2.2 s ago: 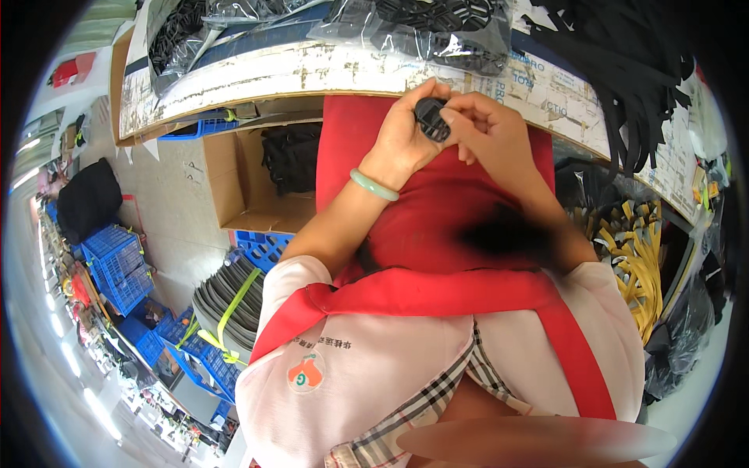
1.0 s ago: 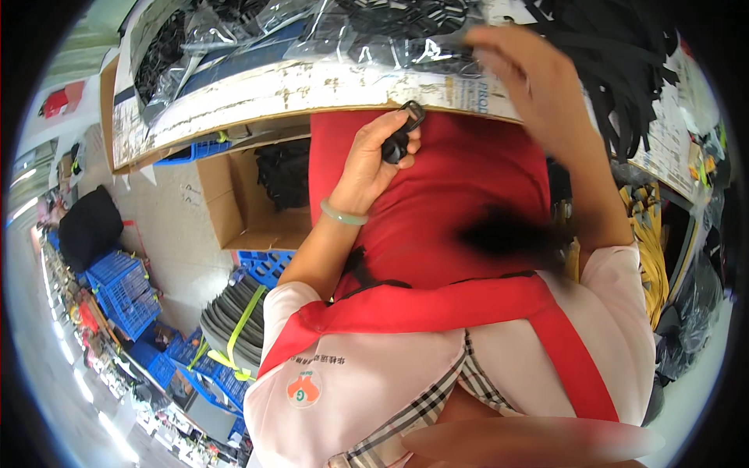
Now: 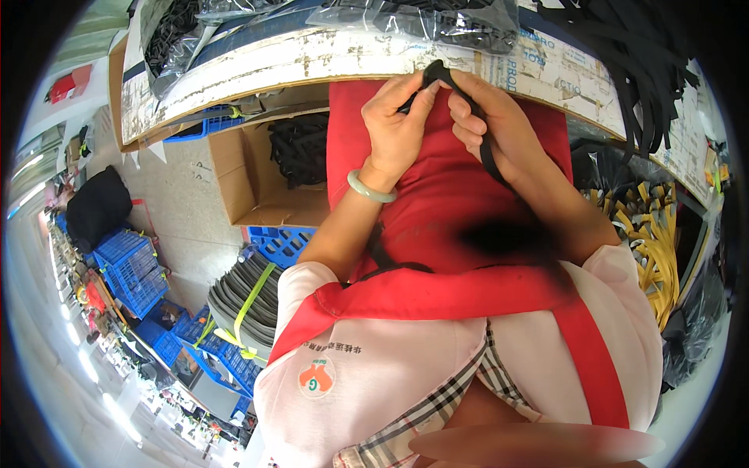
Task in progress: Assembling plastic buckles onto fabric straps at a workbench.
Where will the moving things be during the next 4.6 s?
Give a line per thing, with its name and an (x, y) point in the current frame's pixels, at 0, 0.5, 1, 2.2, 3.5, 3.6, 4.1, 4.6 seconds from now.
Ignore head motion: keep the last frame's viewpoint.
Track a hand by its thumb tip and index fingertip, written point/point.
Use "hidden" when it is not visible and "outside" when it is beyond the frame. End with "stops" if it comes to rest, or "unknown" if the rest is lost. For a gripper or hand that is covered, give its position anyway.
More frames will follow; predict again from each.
black plastic buckle: (435, 71) (437, 76) (438, 82) (427, 105) hidden hidden hidden hidden
black plastic buckle: hidden hidden hidden hidden (414, 111) (411, 107) (415, 128) (433, 119)
handful of black plastic buckles: (406, 104) (418, 115) (414, 125) (401, 135) (405, 149) (403, 144) (405, 158) (417, 146)
black fabric strap: (482, 126) (482, 124) (484, 142) (452, 133) hidden hidden hidden hidden
black fabric strap: hidden hidden hidden hidden hidden hidden (568, 61) (569, 77)
left hand: (432, 92)/(432, 77) (440, 105)/(442, 89) (431, 88)/(434, 88) (419, 109)/(422, 102) (416, 115)/(416, 113) (415, 109)/(412, 109) (423, 128)/(424, 124) (438, 125)/(438, 124)
right hand: (462, 79)/(451, 92) (460, 78)/(445, 84) (464, 104)/(467, 109) (436, 92)/(439, 106) (439, 114)/(431, 113) (480, 83)/(477, 80) (515, 100)/(519, 76) (517, 109)/(517, 90)

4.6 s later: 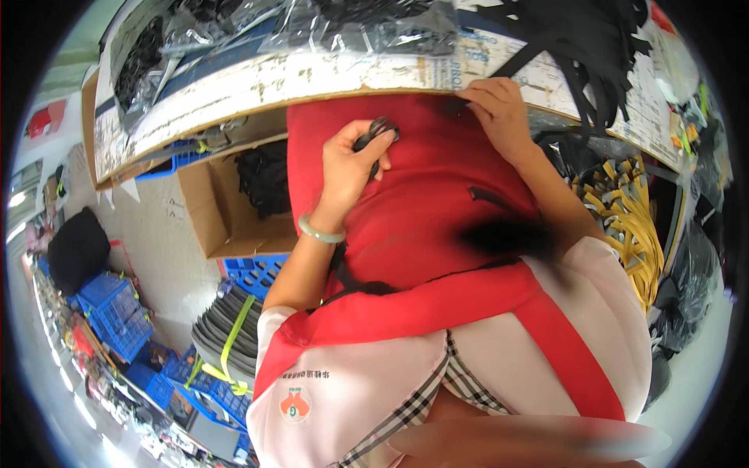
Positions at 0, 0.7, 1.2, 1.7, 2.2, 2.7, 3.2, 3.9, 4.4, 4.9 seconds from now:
black plastic buckle: (383, 130) (389, 129) (388, 129) (386, 122) (391, 130) (386, 135) (292, 207) hidden hidden hidden
black plastic buckle: hidden hidden hidden hidden hidden hidden hidden (369, 147) (359, 138) (380, 117)
handful of black plastic buckles: (370, 158) (370, 146) (371, 148) (369, 152) (370, 163) (355, 156) (353, 171) (349, 190) (349, 168) (375, 153)
black fabric strap: (511, 67) (439, 172) (438, 172) (431, 163) (409, 96) (395, 92) (332, 160) hidden hidden hidden
left hand: (388, 134)/(388, 134) (387, 141)/(391, 129) (393, 142)/(393, 130) (386, 140)/(386, 130) (377, 128)/(385, 129) (377, 138)/(381, 129) (281, 208)/(278, 191) (366, 162)/(367, 144) (359, 135)/(357, 133) (378, 125)/(388, 132)
right hand: (464, 107)/(462, 89) (404, 128)/(404, 142) (406, 130)/(405, 144) (402, 122)/(397, 108) (405, 140)/(409, 140) (393, 138)/(404, 150) (375, 131)/(376, 140) (380, 141)/(383, 148) (517, 50)/(525, 36) (467, 102)/(463, 86)

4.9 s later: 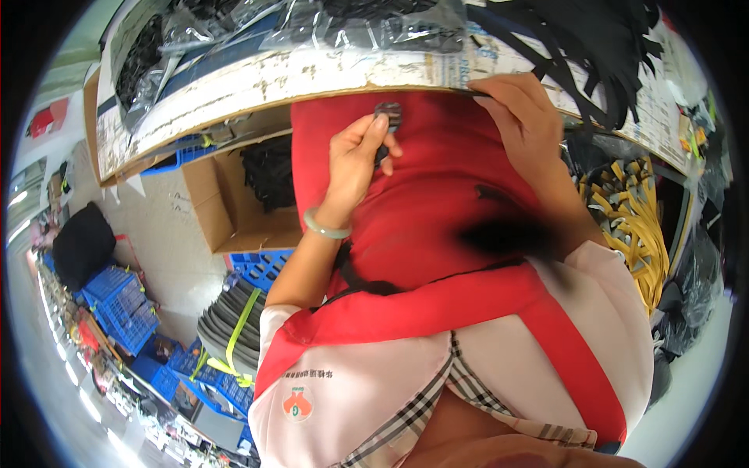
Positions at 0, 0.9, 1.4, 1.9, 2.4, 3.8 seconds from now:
black plastic buckle: (387, 115) (386, 118) (391, 120) (389, 123) (344, 189) hidden
handful of black plastic buckles: (382, 152) (362, 151) (361, 166) (357, 147) hidden hidden
black fabric strap: (538, 73) (432, 153) (418, 149) (406, 144) (388, 154) hidden
left hand: (385, 123)/(395, 130) (385, 131)/(384, 122) (379, 132)/(385, 128) (382, 129)/(385, 123) (325, 189)/(332, 183) (371, 141)/(384, 140)
right hand: (478, 102)/(474, 87) (411, 114)/(404, 125) (405, 118)/(394, 116) (407, 133)/(405, 119) (403, 117)/(401, 124) (387, 140)/(390, 150)

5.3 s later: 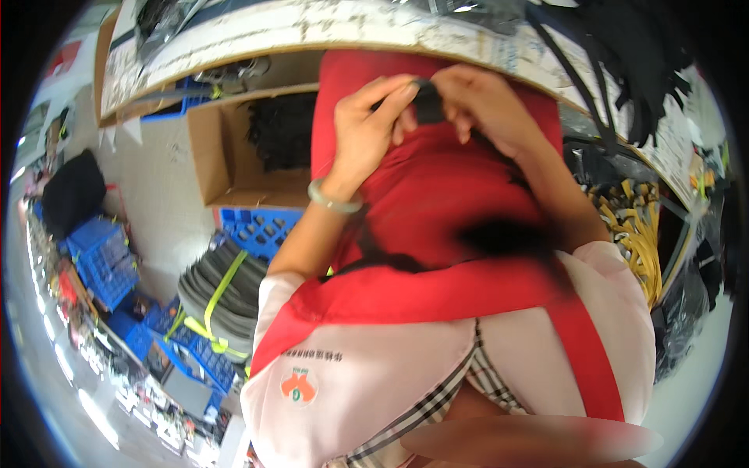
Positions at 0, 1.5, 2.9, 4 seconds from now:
black plastic buckle: hidden (401, 104) (413, 96) (309, 120)
black fabric strap: hidden (442, 115) (455, 134) (370, 134)
left hand: (408, 92)/(414, 86) (408, 117)/(405, 115) (405, 92)/(416, 90) (285, 122)/(295, 106)
right hand: (434, 87)/(431, 95) (460, 101)/(459, 104) (430, 86)/(422, 83) (404, 145)/(404, 141)

